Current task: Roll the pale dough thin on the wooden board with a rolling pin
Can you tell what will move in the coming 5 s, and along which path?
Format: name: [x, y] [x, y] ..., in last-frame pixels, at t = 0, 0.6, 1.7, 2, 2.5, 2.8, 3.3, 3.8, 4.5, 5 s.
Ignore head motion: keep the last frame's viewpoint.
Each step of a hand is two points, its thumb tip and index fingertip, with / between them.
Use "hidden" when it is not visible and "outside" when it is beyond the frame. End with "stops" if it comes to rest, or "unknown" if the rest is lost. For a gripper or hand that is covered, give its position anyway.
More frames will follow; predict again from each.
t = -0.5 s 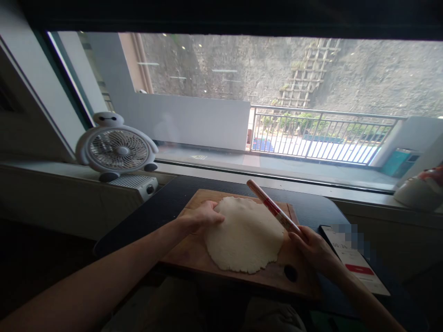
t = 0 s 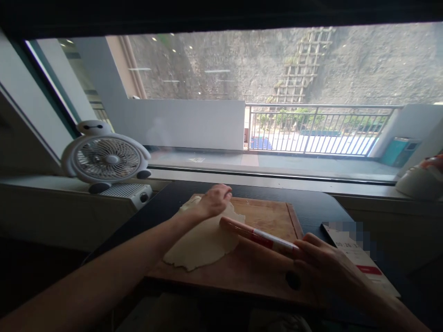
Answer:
pale dough sheet: [205, 238] [205, 238] [205, 238] [205, 238] [205, 238] [205, 238] [205, 238] [204, 229] [199, 229] [221, 233]
wooden rolling pin with red and white label: [267, 240] [266, 231] [266, 223] [266, 225] [263, 227] [267, 221] [267, 218] [272, 216] [271, 215] [274, 213]
left hand: [229, 198]/[230, 193] [249, 206]/[252, 198] [253, 199]/[252, 193] [253, 201]/[251, 195] [248, 205]/[248, 200] [254, 195]/[252, 190] [251, 188]/[249, 184] [203, 209]/[197, 197] [199, 210]/[195, 210] [204, 217]/[201, 219]
right hand: [298, 263]/[300, 264] [293, 248]/[285, 239] [290, 231]/[281, 227] [292, 231]/[284, 230] [291, 244]/[282, 230] [292, 231]/[286, 222] [291, 226]/[289, 225] [294, 239]/[296, 237] [293, 238]/[294, 235] [297, 242]/[302, 241]

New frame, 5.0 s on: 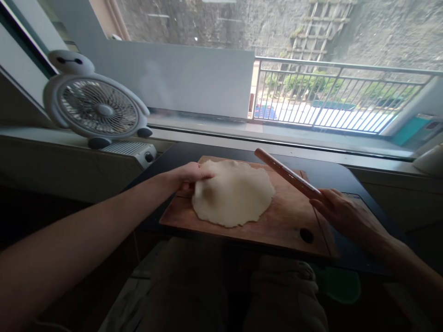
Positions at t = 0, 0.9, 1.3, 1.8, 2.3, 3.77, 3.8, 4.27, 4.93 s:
pale dough sheet: [233, 193] [230, 203] stops
wooden rolling pin with red and white label: [291, 176] [283, 188] [286, 184] [287, 181] [287, 182] [216, 166] stops
left hand: [216, 176]/[212, 179] [270, 170]/[267, 171] [278, 161]/[270, 159] [279, 156]/[271, 153] [276, 152]/[271, 150] [207, 169]/[206, 161] [207, 170]/[206, 161] [204, 170]/[205, 161] [201, 170]/[205, 160]
right hand: [314, 203]/[316, 203] [308, 206]/[302, 197] [310, 192]/[303, 193] [313, 186]/[306, 186] [310, 195]/[306, 192] [235, 148]/[237, 146] [235, 148]/[236, 146] [234, 147]/[235, 146] [231, 161]/[229, 159]

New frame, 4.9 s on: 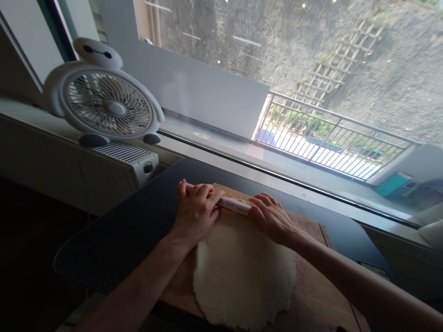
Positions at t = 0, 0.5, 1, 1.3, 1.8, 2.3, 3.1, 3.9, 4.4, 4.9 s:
wooden rolling pin with red and white label: [230, 205] [213, 193] [219, 207] [244, 216] [257, 234] [260, 236] [275, 263] [241, 244] [245, 244] [220, 229]
left hand: [217, 205]/[223, 193] [211, 199]/[210, 190] [213, 217]/[211, 209] [232, 249]/[239, 228] [265, 296]/[263, 250] [280, 322]/[274, 270] [237, 323]/[259, 284] [215, 275]/[218, 248] [226, 268]/[227, 246] unknown
right hand: [252, 200]/[247, 195] [266, 182]/[262, 179] unknown

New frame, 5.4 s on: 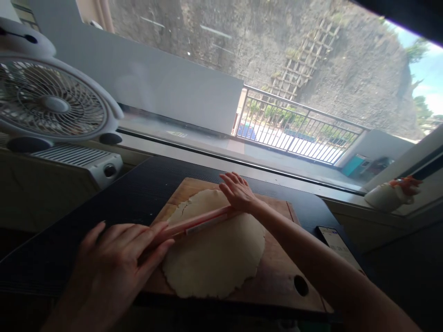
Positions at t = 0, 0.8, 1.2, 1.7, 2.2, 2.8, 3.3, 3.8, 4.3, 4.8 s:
wooden rolling pin with red and white label: [196, 224] [198, 232] [194, 220] [184, 211] [255, 192] [257, 210] [236, 214] [242, 225] [249, 224] [259, 224]
left hand: [164, 244]/[170, 227] [161, 249]/[172, 229] [167, 236]/[173, 222] [164, 225]/[166, 213] [196, 192]/[185, 195] [198, 200]/[193, 205] [228, 193]/[222, 185] [232, 188]/[229, 180] [247, 178]/[244, 173] [264, 182]/[255, 174]
right hand: [221, 188]/[220, 178] [224, 207]/[220, 194] [218, 187]/[218, 176] [216, 163]/[213, 157] [272, 205]/[270, 204] [274, 227]/[276, 227] [257, 230]/[252, 222] [275, 260]/[263, 234] [274, 267]/[267, 240] [281, 266]/[278, 239]

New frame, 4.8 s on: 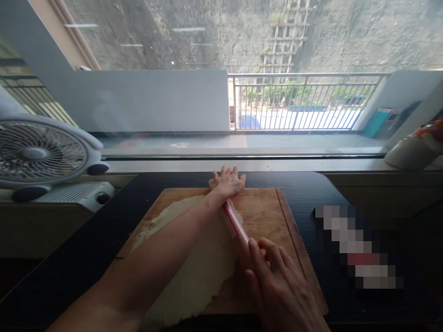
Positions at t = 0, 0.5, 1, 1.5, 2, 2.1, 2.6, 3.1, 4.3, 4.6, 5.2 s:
wooden rolling pin with red and white label: [236, 224] [233, 225] [222, 235] [224, 231] [178, 259] [158, 252] [134, 266] [125, 256] [149, 245] [128, 243] [129, 245]
left hand: [244, 176]/[236, 169] [238, 179]/[231, 172] [226, 186]/[221, 179] [226, 184]/[223, 179] [131, 286]/[140, 261] [113, 289]/[120, 266] [93, 303]/[99, 276] [86, 301]/[93, 271] [115, 306]/[120, 272] [101, 290]/[101, 265] [104, 296]/[103, 268]
right hand: [251, 273]/[246, 241] [248, 280]/[237, 251] [243, 288]/[224, 266] [251, 288]/[230, 260] [205, 236]/[201, 231] [179, 225]/[180, 221] [148, 232]/[144, 223] [131, 223]/[129, 216] [165, 218]/[159, 206] [117, 210]/[126, 196] [120, 213]/[129, 198]

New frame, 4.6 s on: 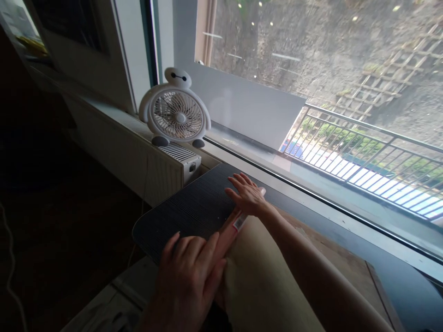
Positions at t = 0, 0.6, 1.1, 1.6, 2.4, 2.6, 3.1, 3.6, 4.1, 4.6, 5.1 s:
pale dough sheet: [264, 279] [264, 279] [264, 279] [264, 279] [264, 279] [264, 279] [264, 279] [262, 271] [267, 272] [265, 249] [273, 260]
wooden rolling pin with red and white label: [233, 228] [234, 230] [262, 250] [282, 277] [282, 254] [295, 274] [291, 246] [316, 274] [324, 286] [335, 284] [282, 227]
left hand: [220, 262]/[223, 239] [223, 270]/[226, 243] [244, 302]/[261, 272] [259, 304]/[272, 280] [268, 257]/[264, 239] [278, 249]/[271, 242] [289, 224]/[278, 222] [317, 235]/[290, 222] [309, 246]/[296, 238] [280, 217]/[270, 213] [287, 225]/[274, 217]
right hand: [228, 191]/[229, 180] [228, 195]/[230, 183] [266, 215]/[260, 209] [316, 267]/[303, 243] [313, 237]/[305, 228] [316, 319]/[322, 277] [317, 252]/[320, 238] outside/[330, 293] outside/[348, 325] outside/[364, 319] [312, 223]/[307, 215]

